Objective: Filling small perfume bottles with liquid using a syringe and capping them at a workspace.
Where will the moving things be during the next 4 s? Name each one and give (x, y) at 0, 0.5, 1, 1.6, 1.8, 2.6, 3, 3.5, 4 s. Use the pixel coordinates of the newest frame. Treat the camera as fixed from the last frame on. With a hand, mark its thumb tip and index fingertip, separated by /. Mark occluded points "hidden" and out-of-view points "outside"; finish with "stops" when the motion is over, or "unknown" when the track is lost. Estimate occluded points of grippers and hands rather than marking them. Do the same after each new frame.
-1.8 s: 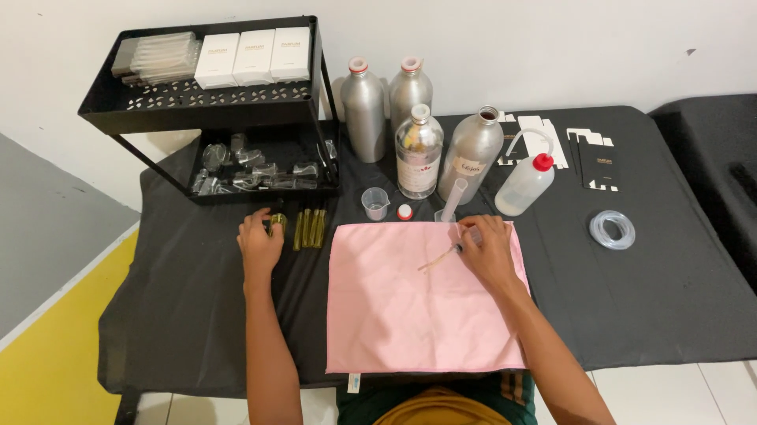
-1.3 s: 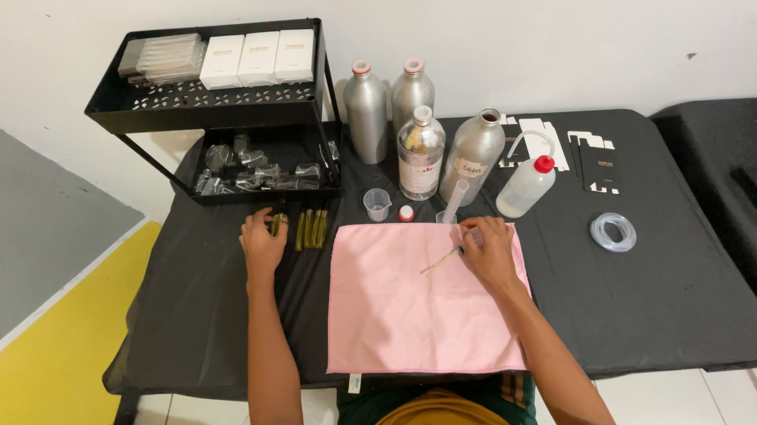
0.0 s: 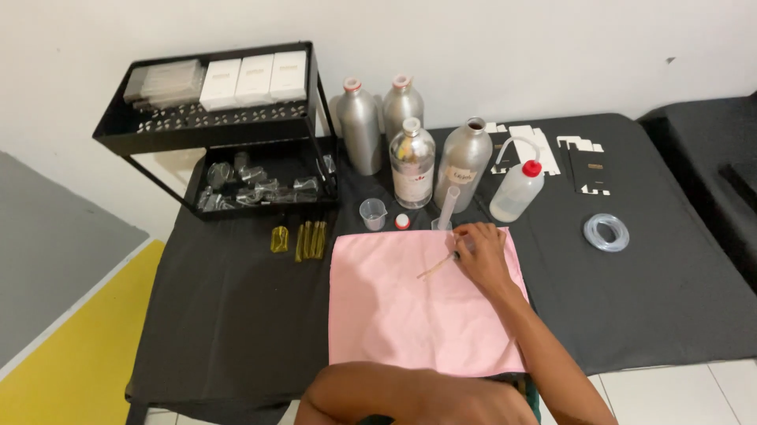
small clear glass perfume bottle: (305, 184) (305, 184) (298, 181) (277, 180) (314, 214) (413, 252) stops
black spray cap with dip tube: hidden hidden hidden (275, 194) (342, 210) (442, 250) stops
right hand: (459, 242)/(455, 236) (455, 240)/(453, 235) (456, 239)/(454, 234) (456, 241)/(452, 234) (456, 239)/(451, 233) (431, 259)/(431, 245) stops

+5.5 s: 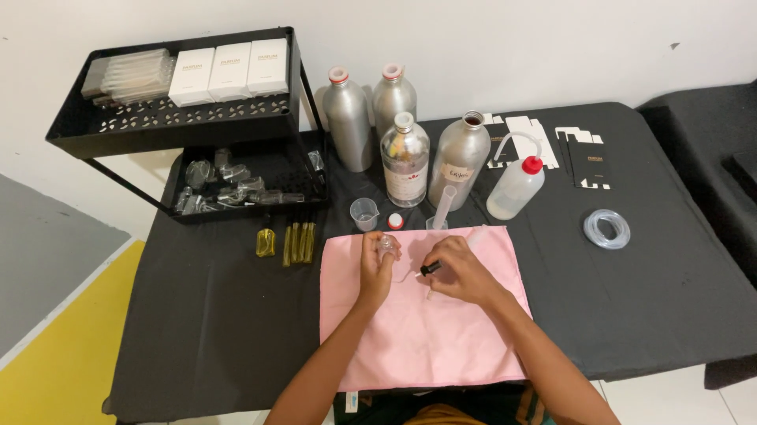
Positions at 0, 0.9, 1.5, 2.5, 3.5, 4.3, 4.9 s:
clear plastic syringe: (473, 237) (473, 237) (473, 237) (466, 247) (569, 62) (490, 97) (485, 96)
small clear glass perfume bottle: (387, 247) (397, 248) (404, 256) (391, 248) stops
left hand: (392, 251)/(386, 238) (405, 243)/(409, 238) (411, 256)/(411, 243) (396, 255)/(391, 244) stops
right hand: (426, 278)/(424, 265) (429, 263)/(430, 246) (427, 260)/(427, 239) (480, 251)/(470, 240) (574, 63)/(598, 4) (505, 82)/(489, 66) (491, 85)/(476, 72)

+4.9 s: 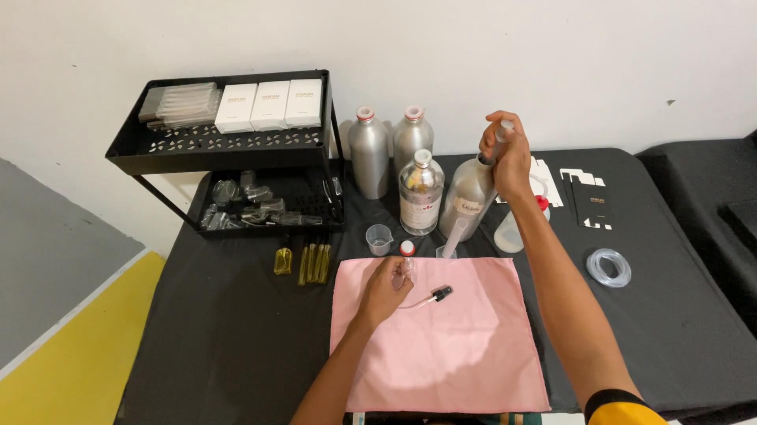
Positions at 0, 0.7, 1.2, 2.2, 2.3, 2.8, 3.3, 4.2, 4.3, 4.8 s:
clear plastic syringe: (499, 142) (499, 140) (504, 133) (504, 131) (503, 130) (505, 129) (506, 126) (529, 126) (537, 124) (574, 125)
left hand: (409, 280)/(405, 268) (409, 280)/(405, 268) (409, 280)/(406, 267) (409, 281)/(406, 268) (409, 281)/(406, 268) (409, 280)/(406, 268) (409, 281)/(406, 267) (408, 278)/(408, 264) (409, 280)/(409, 264) (404, 276)/(388, 251)
right hand: (506, 133)/(492, 120) (509, 125)/(493, 123) (519, 113)/(490, 124) (528, 102)/(486, 126) (528, 102)/(492, 120) (519, 109)/(498, 118) (524, 105)/(499, 118) (603, 87)/(549, 115) (617, 87)/(558, 113) (695, 96)/(615, 116)

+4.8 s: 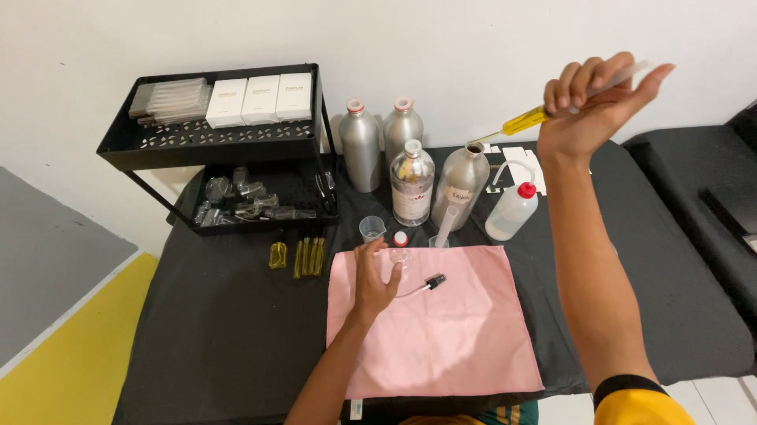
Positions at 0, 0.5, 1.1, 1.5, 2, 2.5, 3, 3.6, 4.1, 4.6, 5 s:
clear plastic syringe: (556, 106) (541, 178) (545, 193) (523, 192) (521, 194) (518, 197) (506, 203) (505, 202) (507, 200) (532, 184) (540, 188)
left hand: (398, 263)/(382, 240) (375, 245)/(345, 225) (449, 234)/(440, 205) (456, 225)/(460, 208) (460, 232)/(464, 215) (460, 233)/(465, 216) (460, 232)/(464, 217) (460, 233)/(464, 216) (459, 231)/(462, 214) (457, 226)/(458, 216) (449, 218)/(449, 208)
right hand: (666, 72)/(594, 96) (642, 156)/(581, 174) (641, 179)/(583, 190) (602, 179)/(553, 189) (595, 179)/(549, 193) (583, 174)/(562, 160) (542, 186)/(565, 156) (543, 186)/(565, 156) (546, 184)/(570, 160) (563, 180)/(599, 161) (565, 183)/(590, 157)

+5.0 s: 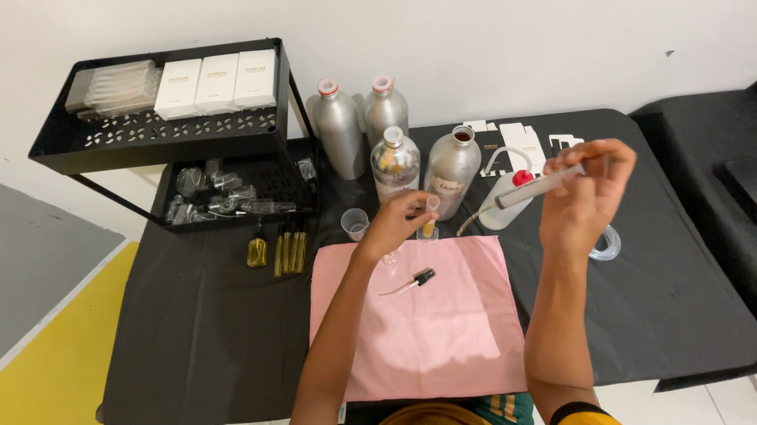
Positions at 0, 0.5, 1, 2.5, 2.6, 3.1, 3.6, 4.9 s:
clear plastic syringe: (535, 188) (512, 178) (534, 186) (494, 200) (491, 200) (482, 202) (492, 200) (495, 199)
clear plastic graduated cylinder: (431, 218) (429, 217) (440, 220) (446, 235) (444, 236) (436, 242) stops
left hand: (435, 214)/(436, 202) (435, 213)/(434, 199) (448, 223)/(451, 208) (454, 219)/(474, 220) (450, 214)/(471, 225) (451, 213)/(461, 223) (458, 216)/(466, 224) (458, 219)/(469, 221)
right hand: (564, 182)/(595, 152) (526, 160)/(559, 152) (569, 181)/(599, 190) (545, 177)/(517, 168) (536, 182)/(511, 174) (525, 181)/(501, 164) (538, 180)/(516, 158) (547, 178)/(506, 159)

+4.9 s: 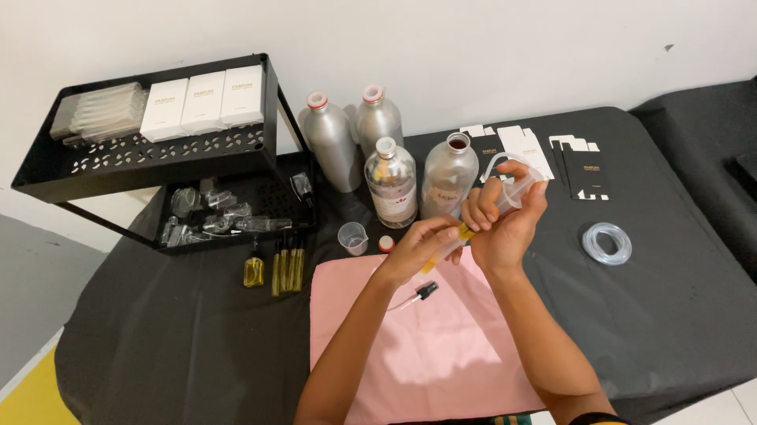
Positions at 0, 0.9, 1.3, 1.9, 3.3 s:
clear plastic graduated cylinder: (440, 256) (439, 255) (438, 254) (439, 253) (446, 238)
right hand: (547, 185)/(502, 167) (543, 184)/(505, 166) (529, 192)/(507, 166) (517, 195)/(503, 169) (541, 187)/(510, 170)

